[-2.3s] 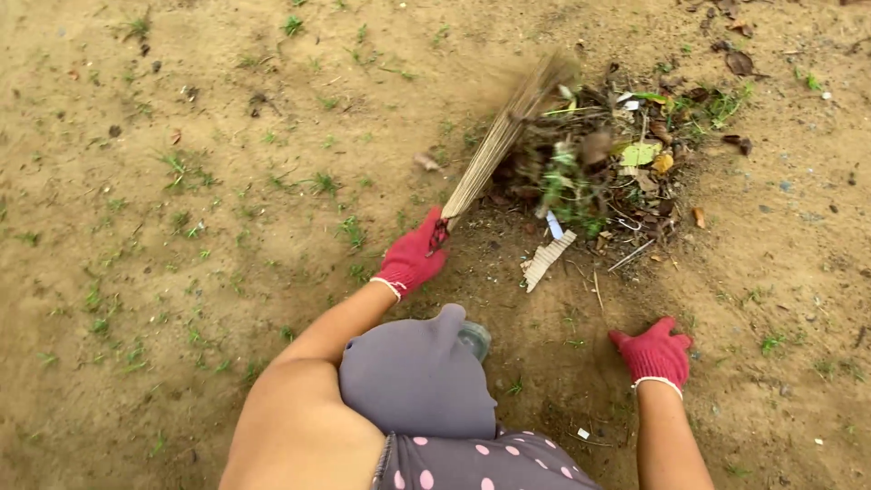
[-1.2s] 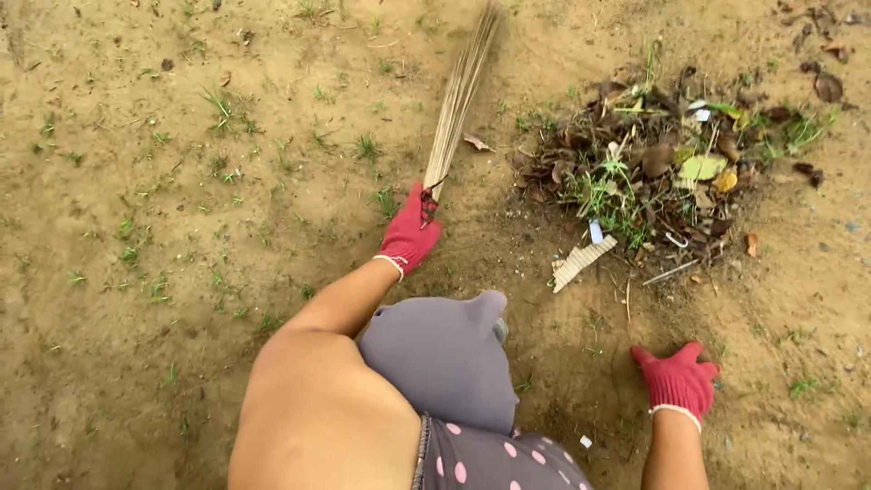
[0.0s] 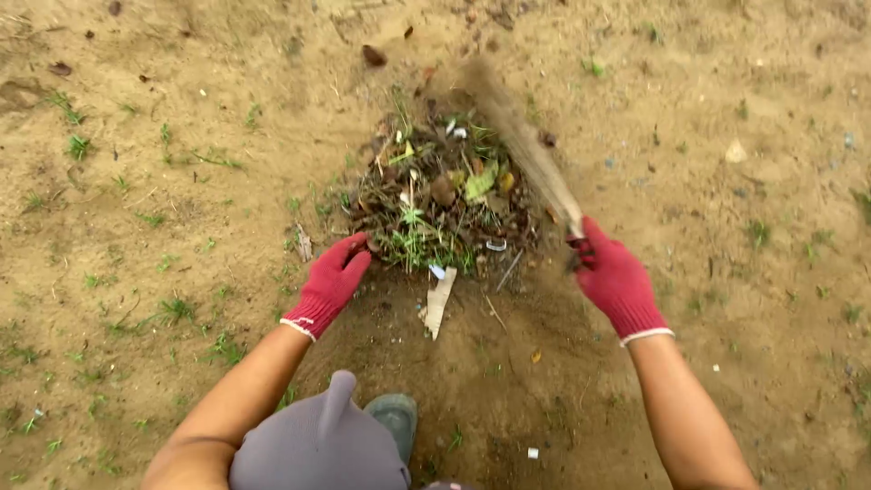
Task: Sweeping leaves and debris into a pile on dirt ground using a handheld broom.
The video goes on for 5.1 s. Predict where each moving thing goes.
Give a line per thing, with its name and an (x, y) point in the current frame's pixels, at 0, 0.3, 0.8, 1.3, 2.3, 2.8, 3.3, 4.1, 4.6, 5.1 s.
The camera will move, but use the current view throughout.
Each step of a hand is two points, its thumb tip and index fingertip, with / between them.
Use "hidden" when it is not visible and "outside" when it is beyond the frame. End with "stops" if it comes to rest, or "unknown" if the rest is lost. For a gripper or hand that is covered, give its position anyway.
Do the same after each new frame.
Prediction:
handheld stick broom: (528, 152) (531, 75) (554, 158) (549, 175) (360, 73) (442, 91) (518, 362) (498, 335) (839, 271) outside
left hand: (365, 256)/(361, 236) (340, 234)/(329, 220) (292, 231)/(251, 220) (484, 302)/(474, 260) (325, 126)/(323, 121) (399, 104)/(385, 110) (416, 414)/(417, 379) (407, 395)/(407, 359) (671, 326)/(720, 255) outside
right hand: (583, 263)/(581, 217) (577, 165)/(567, 137) (598, 264)/(603, 224) (537, 337)/(555, 286) (527, 376)/(543, 322) (529, 384)/(542, 328) (570, 365)/(570, 356) (616, 389)/(616, 383) (864, 460)/(851, 447) outside

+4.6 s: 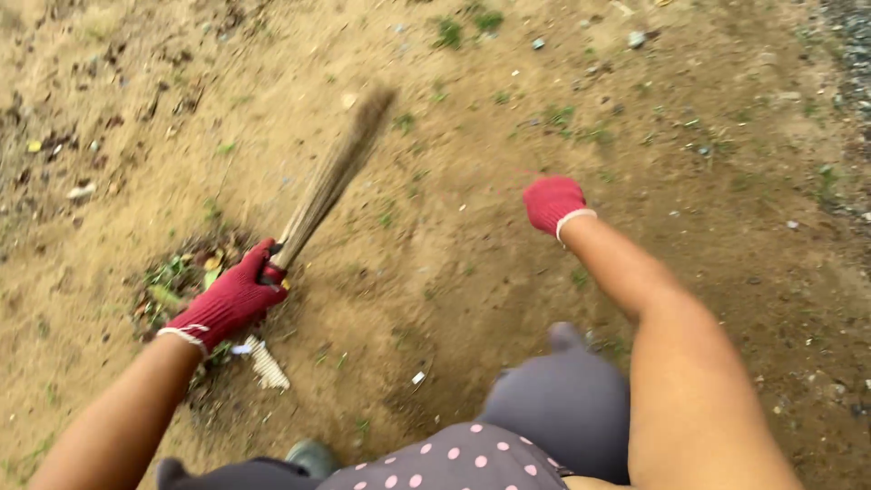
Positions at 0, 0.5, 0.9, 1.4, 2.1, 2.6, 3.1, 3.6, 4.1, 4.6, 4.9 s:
handheld stick broom: (329, 184) (675, 83) (614, 26) outside outside outside outside outside outside outside outside
left hand: (286, 295)/(271, 240) (600, 172)/(587, 125) (545, 77)/(555, 41) outside outside outside outside outside outside outside outside
right hand: (541, 209)/(540, 206) (603, 214)/(628, 194) (617, 211)/(642, 194) (611, 169)/(633, 175) (571, 14)/(593, 5) (708, 40)/(721, 41) (700, 20)/(729, 8) (691, 22)/(717, 13) (684, 26)/(709, 18) (690, 27)/(718, 10) (691, 31)/(714, 19)

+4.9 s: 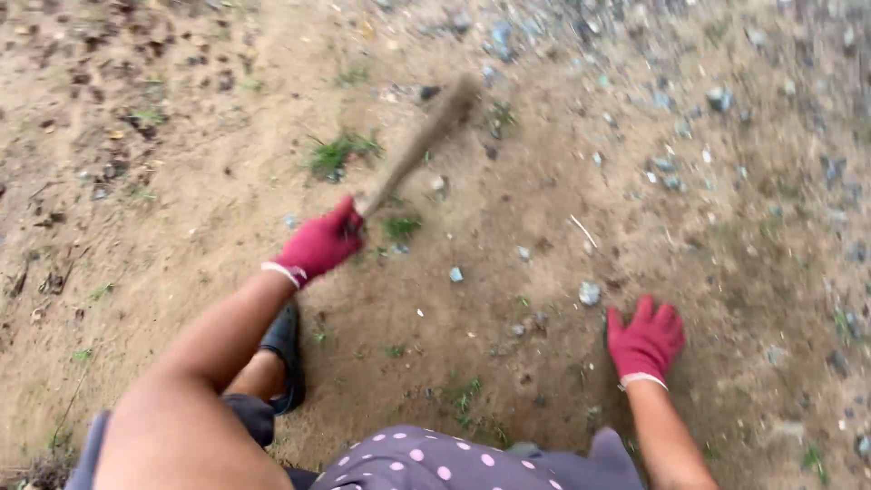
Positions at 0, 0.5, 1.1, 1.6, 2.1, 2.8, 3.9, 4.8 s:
handheld stick broom: (415, 147) (305, 85) (240, 44) (394, 109) (539, 121) (609, 285) (757, 124) outside
left hand: (359, 237)/(351, 207) (282, 167)/(275, 141) (245, 98)/(247, 102) (332, 195)/(340, 164) (376, 195)/(393, 175) (417, 206)/(430, 190) (521, 175)/(522, 161) (568, 133)/(564, 128)
right hand: (606, 312)/(642, 299) (511, 234)/(534, 214) (346, 193)/(364, 181) (381, 162)/(396, 157) (534, 194)/(541, 176) (575, 365)/(580, 374) (727, 205)/(751, 171) (802, 149)/(869, 123)

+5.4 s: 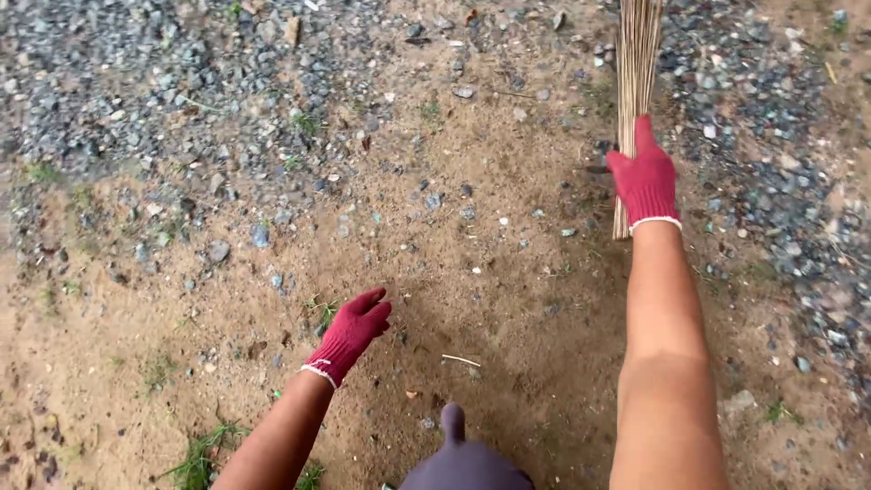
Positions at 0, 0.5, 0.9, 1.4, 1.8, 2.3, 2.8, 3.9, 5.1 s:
handheld stick broom: (636, 88) (395, 104) (350, 100) (622, 62) (320, 118) (232, 78) (445, 68) (377, 219) (46, 308)
left hand: (386, 306)/(382, 291) (365, 317)/(364, 304) (350, 314)/(349, 305) (360, 313)/(357, 302) (356, 234)/(344, 221) (282, 148)/(272, 143) (437, 168)/(434, 147) (364, 323)/(361, 316) (95, 370)/(106, 367)
right hand: (611, 155)/(646, 113) (427, 184)/(428, 138) (416, 160)/(401, 118) (596, 126)/(631, 79) (426, 222)/(438, 198) (477, 250)/(508, 223) (477, 249)/(508, 222) (478, 246)/(505, 217) (274, 342)/(283, 302)

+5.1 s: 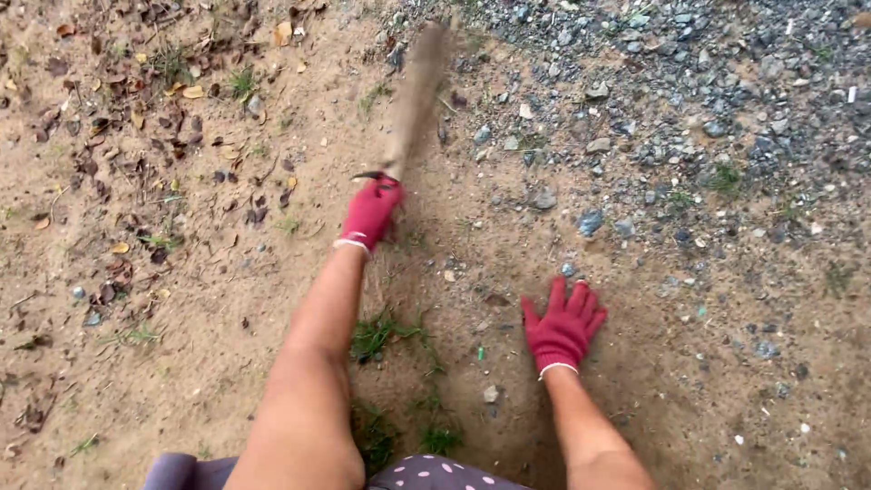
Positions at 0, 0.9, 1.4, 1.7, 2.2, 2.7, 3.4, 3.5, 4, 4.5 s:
handheld stick broom: (412, 106) (249, 80) (153, 74) (280, 70) (266, 59) (322, 188) (137, 252) (217, 256) (119, 288) (24, 332)
left hand: (394, 186)/(391, 187) (258, 152)/(248, 150) (208, 135)/(204, 139) (279, 148)/(277, 144) (281, 117)/(283, 117) (271, 284)/(269, 261) (145, 332)/(153, 350) (180, 354)/(179, 358) (139, 383)/(142, 395) (121, 392)/(107, 400)
right hand: (524, 300)/(561, 279) (441, 293)/(477, 266) (424, 267)/(457, 248) (379, 246)/(401, 205) (379, 254)/(398, 213) (385, 255)/(401, 213) (412, 234)/(424, 215) (394, 240)/(404, 218) (348, 257)/(347, 229) (298, 277)/(289, 249)

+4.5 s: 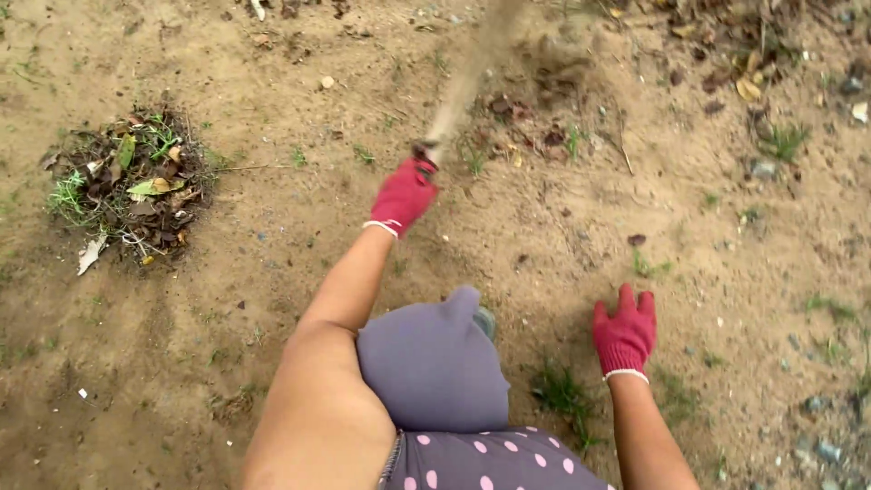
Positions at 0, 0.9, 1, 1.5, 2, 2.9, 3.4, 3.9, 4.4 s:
handheld stick broom: (465, 79) outside outside outside (370, 130) (529, 161) (711, 151) (723, 121) outside
left hand: (434, 188)/(418, 171) (364, 87)/(341, 62) (337, 56)/(319, 50) (416, 88)/(394, 69) (416, 216)/(397, 205) (517, 278)/(491, 261) (712, 296)/(688, 281) (692, 274)/(665, 254) (812, 219)/(759, 211)
right hand: (598, 306)/(626, 287) (542, 215)/(574, 188) (542, 220)/(577, 190) (539, 228)/(580, 192) (537, 231)/(579, 196) (721, 249)/(726, 217) (767, 275)/(801, 239) (769, 259)/(801, 231) outside

